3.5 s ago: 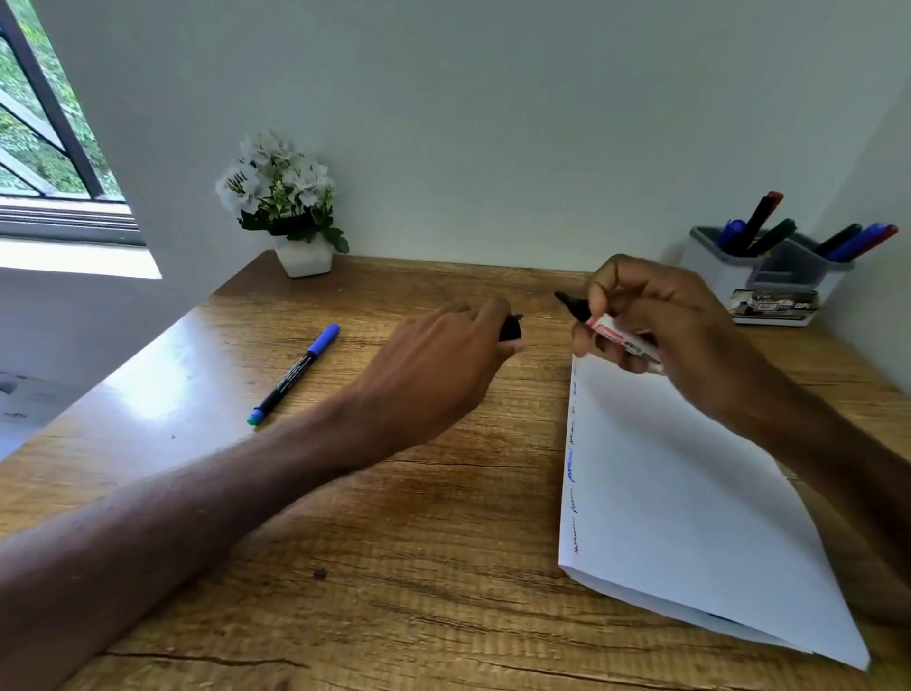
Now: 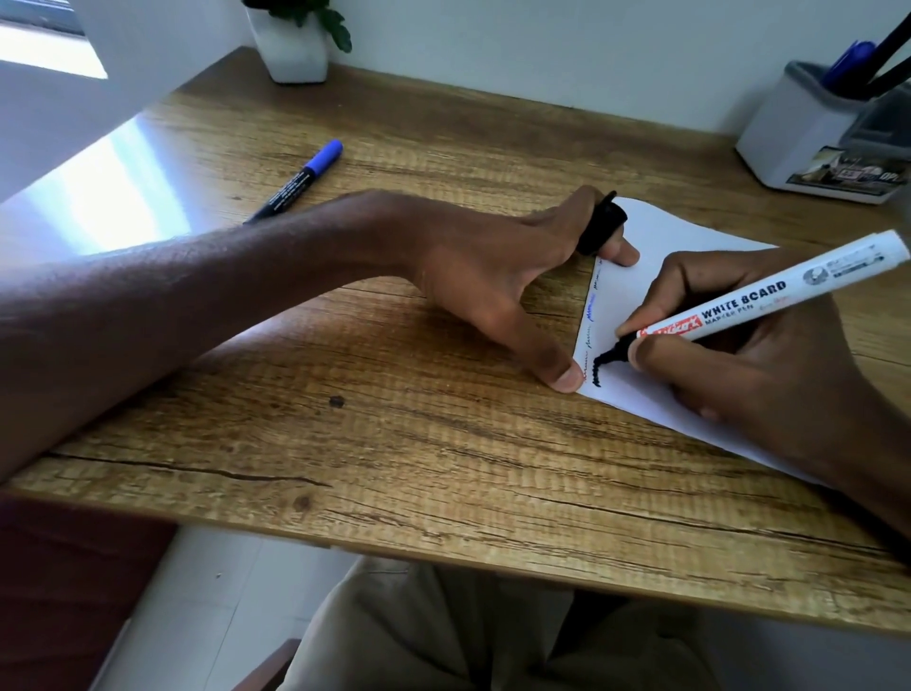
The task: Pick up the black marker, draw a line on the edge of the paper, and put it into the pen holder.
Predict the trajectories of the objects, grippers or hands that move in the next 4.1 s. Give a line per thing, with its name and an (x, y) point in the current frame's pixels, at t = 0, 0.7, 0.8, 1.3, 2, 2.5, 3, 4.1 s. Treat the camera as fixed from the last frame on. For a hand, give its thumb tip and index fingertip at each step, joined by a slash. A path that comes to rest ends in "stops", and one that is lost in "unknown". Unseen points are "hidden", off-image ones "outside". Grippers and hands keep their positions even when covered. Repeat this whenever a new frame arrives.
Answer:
white-barrelled black whiteboard marker: (754, 301) (784, 272) (817, 249) (850, 207) (825, 221) (831, 225) (794, 163) outside
black marker cap: (602, 225) (602, 227) (600, 230) (607, 158) (630, 205) (655, 231) (666, 128) outside
left hand: (584, 374)/(602, 259) (577, 378)/(609, 258) (583, 379)/(611, 263) (611, 174)/(634, 198) (629, 210)/(667, 196) (643, 235)/(650, 257) (655, 128)/(675, 128) (738, 206)/(699, 194)
right hand: (625, 354)/(629, 364) (654, 307)/(653, 317) (696, 268)/(689, 274) (796, 199)/(746, 176) (732, 206)/(726, 199) (747, 227)/(720, 236) (873, 180)/(828, 161) outside

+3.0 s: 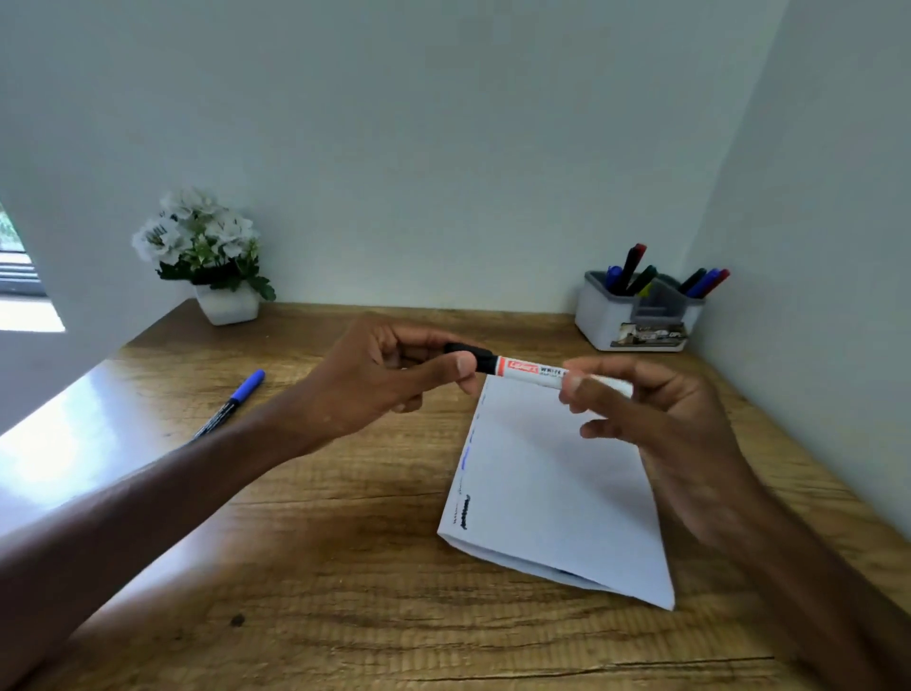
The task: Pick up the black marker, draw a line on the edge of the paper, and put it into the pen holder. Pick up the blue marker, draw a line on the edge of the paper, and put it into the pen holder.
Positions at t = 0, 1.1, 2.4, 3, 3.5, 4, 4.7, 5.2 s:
white-barrelled black whiteboard marker: (548, 375) (703, 249) hidden hidden hidden hidden hidden hidden
black marker cap: (473, 358) (733, 203) hidden hidden hidden hidden hidden hidden
black-barrelled blue marker: (218, 419) (218, 419) (218, 419) (218, 419) (364, 403) (497, 365) (514, 368) (565, 413)
blue marker cap: (248, 386) (248, 386) (248, 386) (310, 365) (370, 344) (438, 360) (404, 358) (426, 401)
left hand: (462, 362)/(482, 354) (578, 370)/(554, 361) (495, 353)/(489, 360) (292, 377)/(255, 366) (376, 317)/(381, 330) (436, 367)/(430, 351) (397, 363)/(407, 380) (456, 474)/(474, 405)
right hand: (582, 388)/(567, 371) (721, 216)/(727, 188) (529, 321)/(521, 318) (413, 392)/(402, 386) (441, 357)/(430, 366) (453, 366)/(444, 376) (515, 353)/(492, 357) (515, 395)/(500, 412)

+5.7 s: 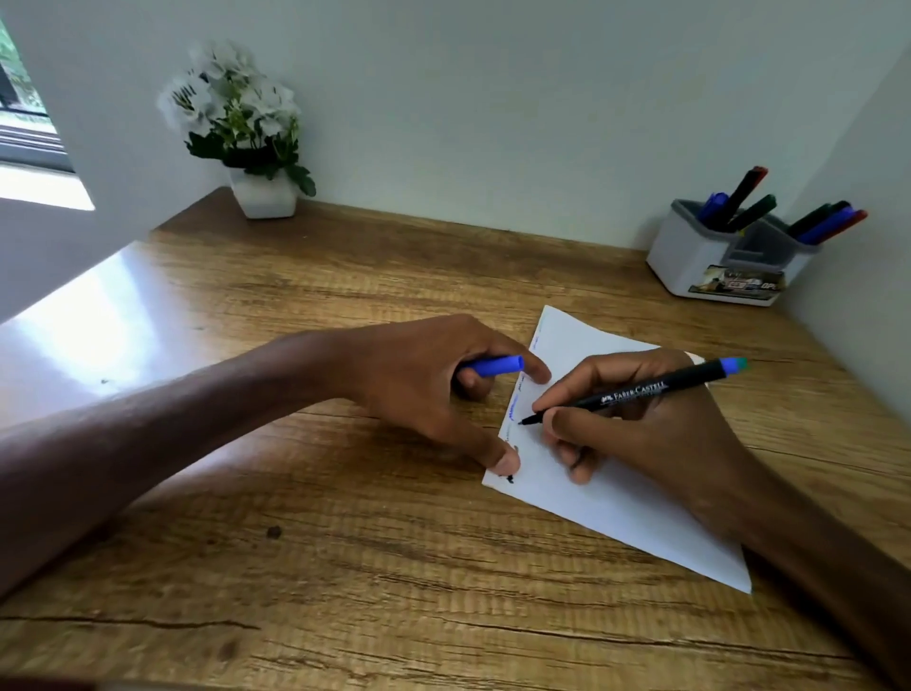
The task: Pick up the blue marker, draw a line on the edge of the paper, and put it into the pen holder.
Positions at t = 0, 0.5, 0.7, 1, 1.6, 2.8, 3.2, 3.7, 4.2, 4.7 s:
black-barrelled blue marker: (636, 392) (628, 392) (630, 393) (627, 391) (628, 388) (690, 351) (689, 355) (669, 349) (654, 333) (676, 336)
blue marker cap: (495, 366) (491, 366) (491, 367) (490, 367) (492, 368) (526, 332) (537, 333) (544, 334) (555, 327) (594, 342)
left hand: (517, 454)/(556, 375) (519, 454)/(554, 377) (518, 455)/(555, 376) (516, 453)/(553, 375) (518, 454)/(553, 381) (511, 329)/(544, 372) (525, 331)/(555, 367) (546, 346)/(554, 351) (554, 333)/(558, 343) (573, 343)/(576, 357)
right hand: (548, 416)/(541, 413) (533, 432)/(534, 430) (539, 428)/(534, 431) (541, 424)/(534, 426) (544, 416)/(538, 422) (626, 343)/(579, 328) (616, 348)/(576, 335) (593, 355)/(582, 339) (647, 289)/(571, 310) (624, 307)/(582, 326)

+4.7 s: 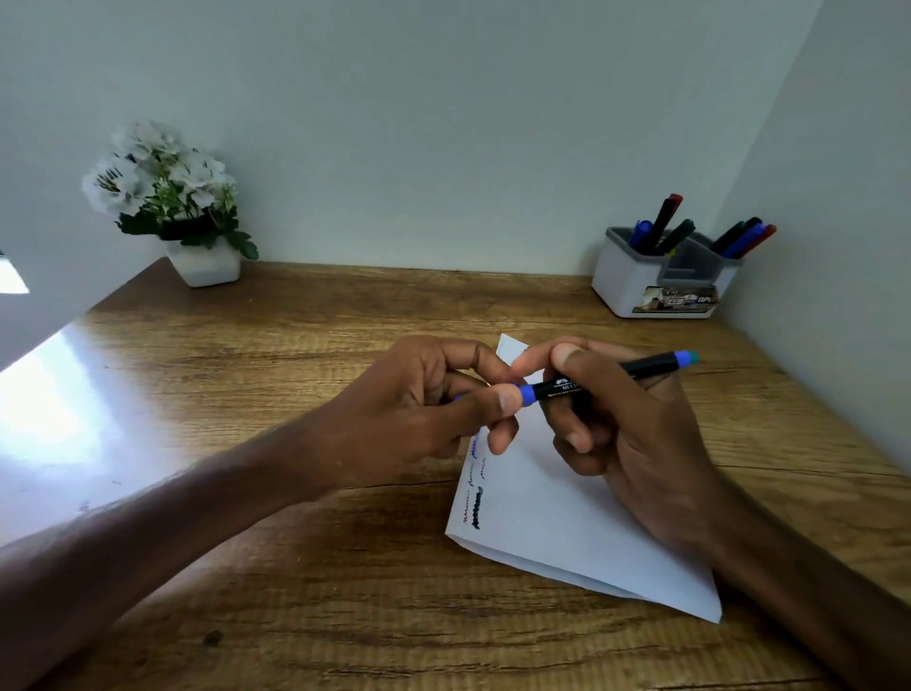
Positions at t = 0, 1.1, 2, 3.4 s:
black-barrelled blue marker: (601, 376) (708, 228) hidden hidden
blue marker cap: (515, 398) (768, 172) hidden hidden
folded white paper: (576, 482) (576, 482) (576, 482) (575, 441)
left hand: (509, 390)/(514, 404) (552, 329)/(531, 334) (554, 335)/(537, 333) (509, 335)/(495, 345)
right hand: (554, 350)/(516, 373) (711, 213)/(787, 123) (665, 177)/(650, 190) (503, 438)/(575, 453)

